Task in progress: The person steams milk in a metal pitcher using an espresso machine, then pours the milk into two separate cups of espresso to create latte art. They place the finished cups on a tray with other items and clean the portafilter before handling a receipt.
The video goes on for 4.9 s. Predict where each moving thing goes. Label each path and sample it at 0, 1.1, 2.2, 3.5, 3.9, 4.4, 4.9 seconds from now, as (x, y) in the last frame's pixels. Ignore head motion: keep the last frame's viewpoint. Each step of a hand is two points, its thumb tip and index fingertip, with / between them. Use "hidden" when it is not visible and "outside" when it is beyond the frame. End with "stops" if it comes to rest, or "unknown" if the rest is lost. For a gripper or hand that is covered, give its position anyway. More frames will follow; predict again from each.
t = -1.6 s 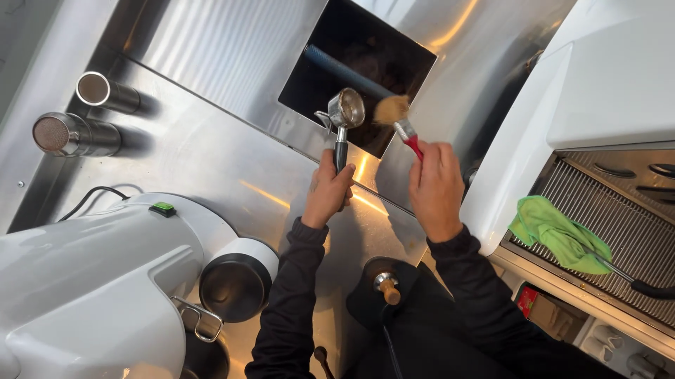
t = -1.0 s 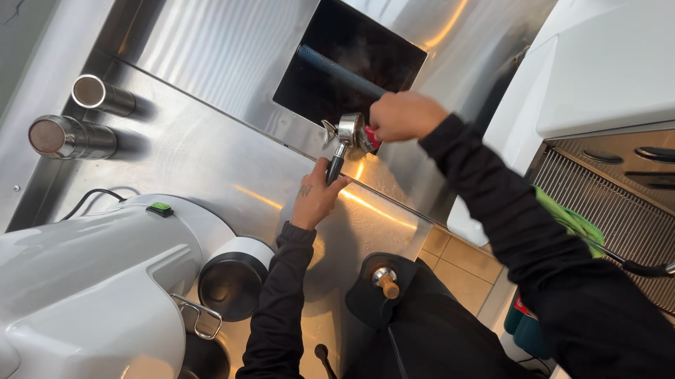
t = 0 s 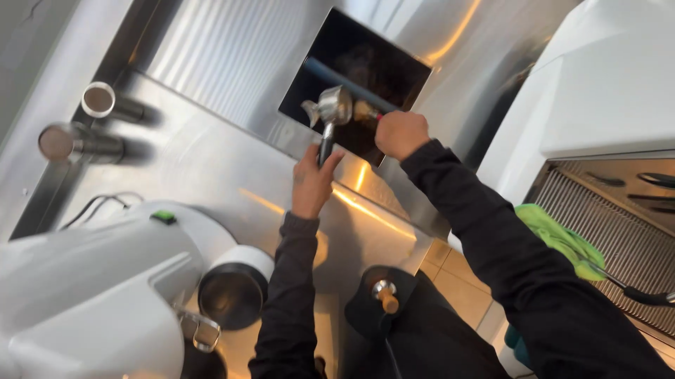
steel portafilter with black handle: (330, 122) (345, 135) (311, 253) (491, 371) (495, 361) (540, 330) (604, 257)
red-handled brush: (374, 116) (372, 103) (366, 172) stops
left hand: (337, 162)/(329, 159) (352, 169)/(335, 170) (282, 298)/(322, 278) outside outside/(487, 373) outside/(511, 330) (471, 340)/(439, 295)
right hand: (385, 134)/(388, 137) (373, 117)/(393, 132) (525, 289)/(524, 288) outside outside outside/(491, 351) (568, 279)/(567, 276)

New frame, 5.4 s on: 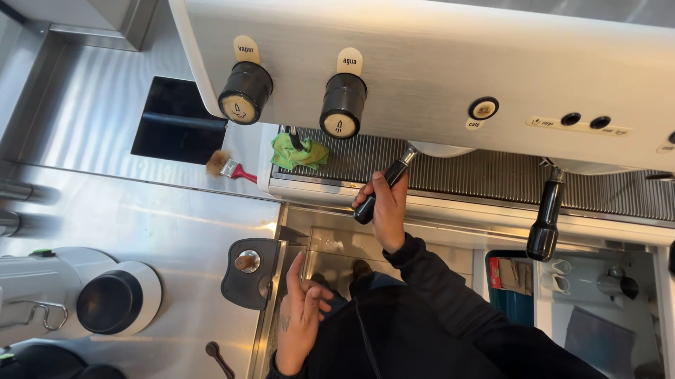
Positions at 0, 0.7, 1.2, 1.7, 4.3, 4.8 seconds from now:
steel portafilter with black handle: (399, 168) (388, 172) (356, 136) hidden hidden hidden
left hand: (315, 282)/(298, 254) (322, 290)/(304, 261) (275, 313)/(256, 288) outside unknown
right hand: (377, 175)/(380, 176) (406, 163)/(378, 177) (376, 118)/(346, 141) (79, 135)/(86, 145) unknown

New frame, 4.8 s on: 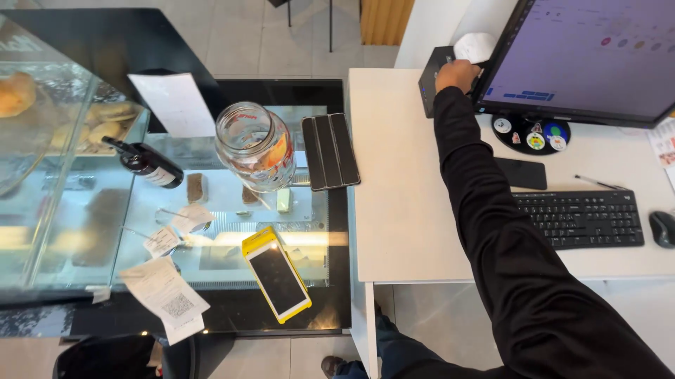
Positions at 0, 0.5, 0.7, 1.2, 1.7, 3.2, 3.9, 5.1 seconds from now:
long white receipt strip: (474, 48) (386, 140) (359, 259) outside outside outside outside outside
right hand: (452, 66)/(456, 64) (385, 176)/(383, 172) (370, 325)/(368, 320) outside outside outside outside outside

